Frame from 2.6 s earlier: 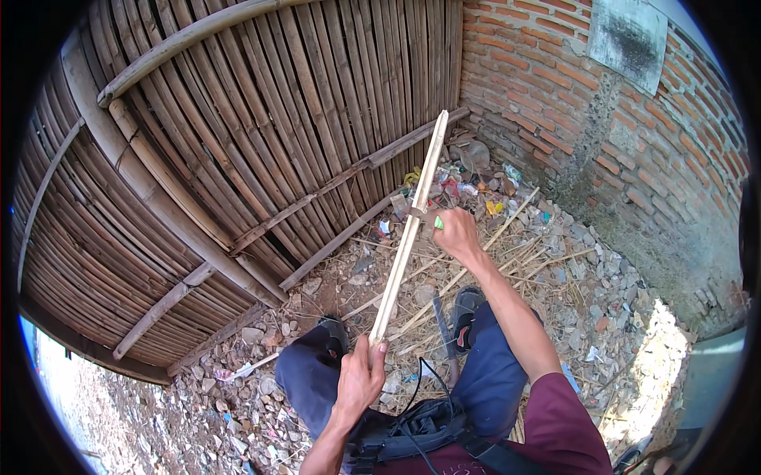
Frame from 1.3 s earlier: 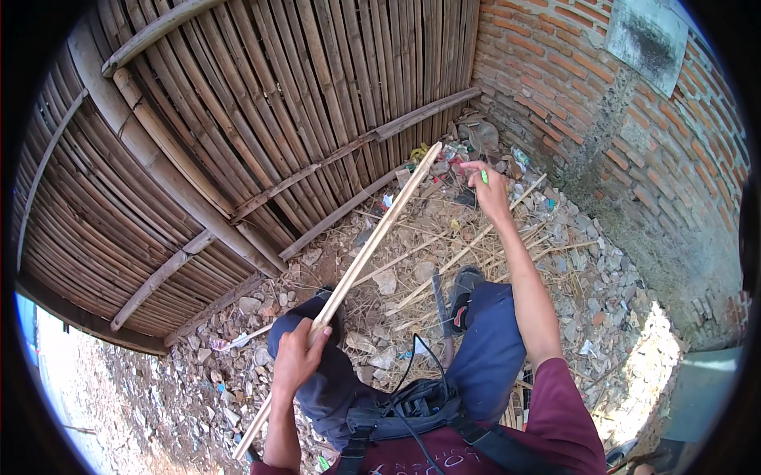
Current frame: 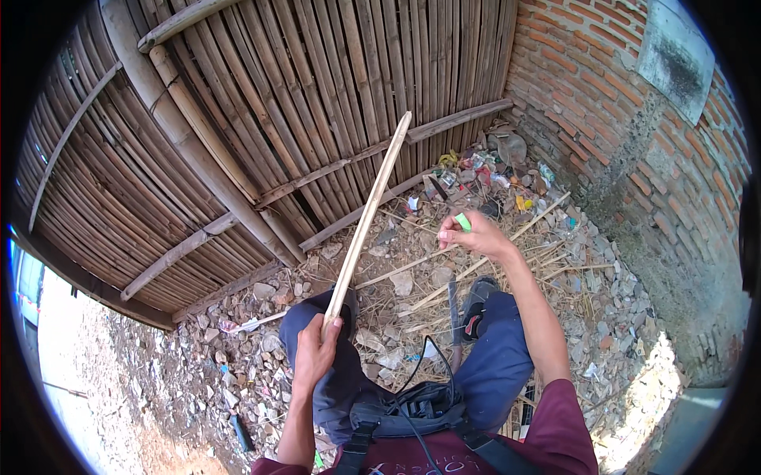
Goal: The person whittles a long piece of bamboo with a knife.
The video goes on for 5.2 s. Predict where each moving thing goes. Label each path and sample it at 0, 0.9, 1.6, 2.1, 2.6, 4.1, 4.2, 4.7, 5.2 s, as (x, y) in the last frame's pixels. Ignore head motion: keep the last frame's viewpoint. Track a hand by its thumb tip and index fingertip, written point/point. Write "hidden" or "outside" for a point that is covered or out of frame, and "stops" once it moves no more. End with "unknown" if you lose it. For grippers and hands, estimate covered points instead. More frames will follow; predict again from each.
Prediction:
long pale bamboo strip: (346, 279) (367, 280) (373, 281) (355, 269) (349, 273) (386, 322) (399, 330) (510, 224) (504, 172)
green-handled knife: (459, 221) (447, 210) (450, 208) (484, 184) (445, 222) (356, 334) (359, 334) (357, 254) (417, 301)
left hand: (338, 321)/(333, 332) (357, 327)/(346, 337) (361, 328)/(349, 338) (345, 322)/(336, 333) (353, 303)/(333, 286) (347, 347)/(347, 354) (348, 346)/(347, 348) (355, 272)/(368, 281) (440, 303)/(415, 311)
right hand: (441, 234)/(444, 233) (425, 217)/(423, 210) (431, 214)/(427, 209) (448, 214)/(443, 191) (451, 247)/(460, 217) (528, 262)/(524, 252) (549, 294)/(545, 286) (588, 356)/(583, 354) (518, 328)/(507, 321)

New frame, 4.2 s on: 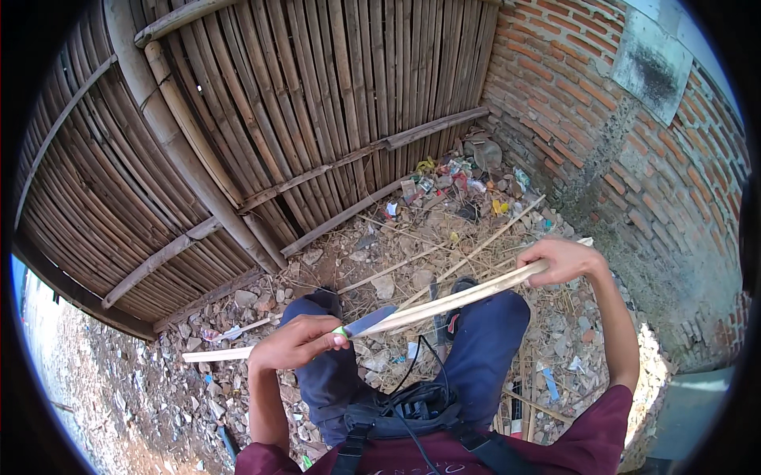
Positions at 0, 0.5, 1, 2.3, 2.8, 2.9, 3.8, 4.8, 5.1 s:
long pale bamboo strip: (392, 322) (490, 222) (486, 171) (360, 180) (361, 176) (365, 177) (324, 178) (359, 149) (360, 144)
green-handled knife: (354, 327) (352, 247) (408, 293) (404, 300) (402, 296) (404, 298) (387, 308) (394, 288) (395, 287)
left hand: (344, 339)/(343, 342) (352, 263)/(363, 273) (430, 294)/(407, 304) (402, 295)/(398, 296) (393, 278)/(389, 291) (392, 273)/(387, 290) (388, 273)/(387, 279) (369, 241)/(370, 265) (376, 243)/(374, 265)
right hand: (532, 282)/(528, 275) (574, 342)/(568, 341) (506, 314)/(494, 309) (434, 335)/(428, 318) (432, 331)/(433, 314) (432, 334)/(433, 317) (423, 345)/(422, 327) stops

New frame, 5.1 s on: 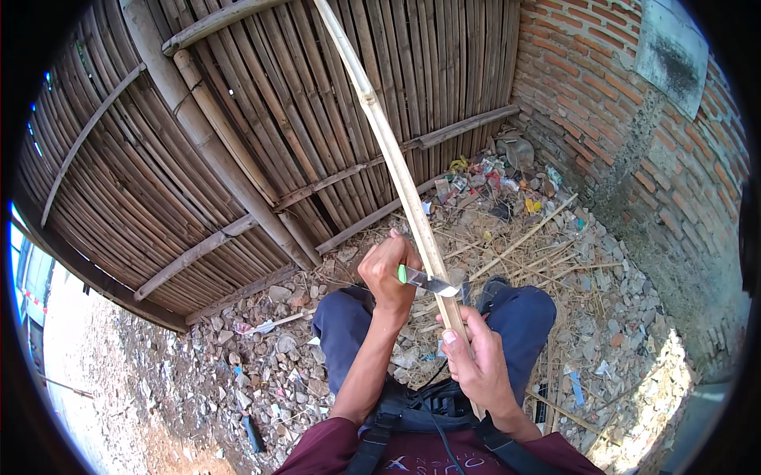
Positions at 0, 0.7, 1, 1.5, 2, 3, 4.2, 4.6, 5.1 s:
long pale bamboo strip: (388, 142) (373, 150) (355, 153) (384, 148) (350, 167) (359, 147) (375, 192) (380, 187) (349, 226)
green-handled knife: (422, 280) (422, 280) (415, 287) (423, 276) (350, 230) (407, 264) (343, 182) (345, 173) (289, 186)
left hand: (405, 238)/(403, 259) (447, 262)/(426, 269) (429, 248)/(417, 270) (406, 233)/(407, 254) (359, 214)/(353, 232) (401, 250)/(400, 247) (339, 186)/(334, 183) (336, 180)/(332, 171) (295, 184)/(292, 191)
right hand: (449, 333)/(444, 318) (448, 329)/(443, 314) (443, 334)/(441, 319) (444, 327)/(444, 310) (439, 345)/(436, 332) (442, 336)/(446, 314) (473, 365)/(474, 349) (474, 371)/(473, 358) (479, 391)/(478, 379)

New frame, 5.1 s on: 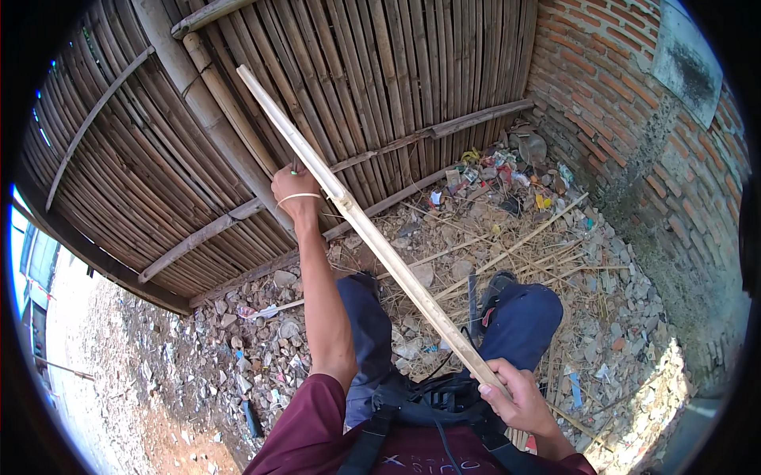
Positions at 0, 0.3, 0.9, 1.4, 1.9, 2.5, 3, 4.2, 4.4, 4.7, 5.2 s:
long pale bamboo strip: (354, 214) (409, 154) (412, 199) (442, 207) (431, 209) (416, 215) (420, 217) (412, 213) (415, 212) (422, 213) (409, 252)
green-handled knife: (295, 171) (293, 188) (357, 177) (376, 229) (430, 256) (406, 240) (406, 251) (401, 240) (401, 235) (403, 232) (329, 168)
left hand: (300, 170)/(297, 177) (314, 175)/(315, 192) (381, 160)/(416, 179) (404, 205)/(410, 227) (424, 246)/(421, 248) (398, 230)/(400, 223) (404, 240)/(400, 243) (395, 235)/(392, 229) (399, 228)/(393, 223) (398, 224)/(390, 227) (325, 182)/(326, 185)
right hand: (480, 389)/(480, 376) (492, 358)/(491, 346) (511, 330)/(508, 296) (485, 286)/(460, 268) (469, 293)/(461, 275) (459, 316)/(459, 297) (462, 319)/(462, 300) (452, 308)/(456, 289) (454, 310)/(457, 288) (459, 312)/(466, 286) (456, 349)/(460, 331)

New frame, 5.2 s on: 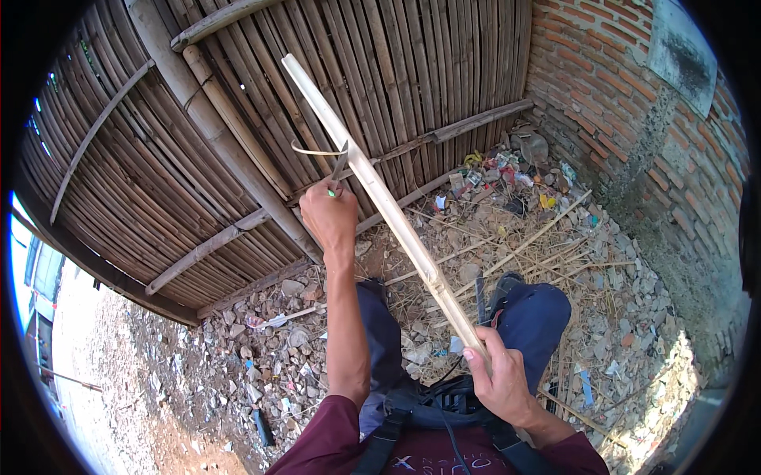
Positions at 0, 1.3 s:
long pale bamboo strip: (419, 255) (434, 233)
green-handled knife: (337, 176) (416, 250)
left hand: (334, 190)/(335, 193) (408, 236)/(407, 235)
right hand: (468, 349)/(471, 332) (476, 328)/(474, 310)

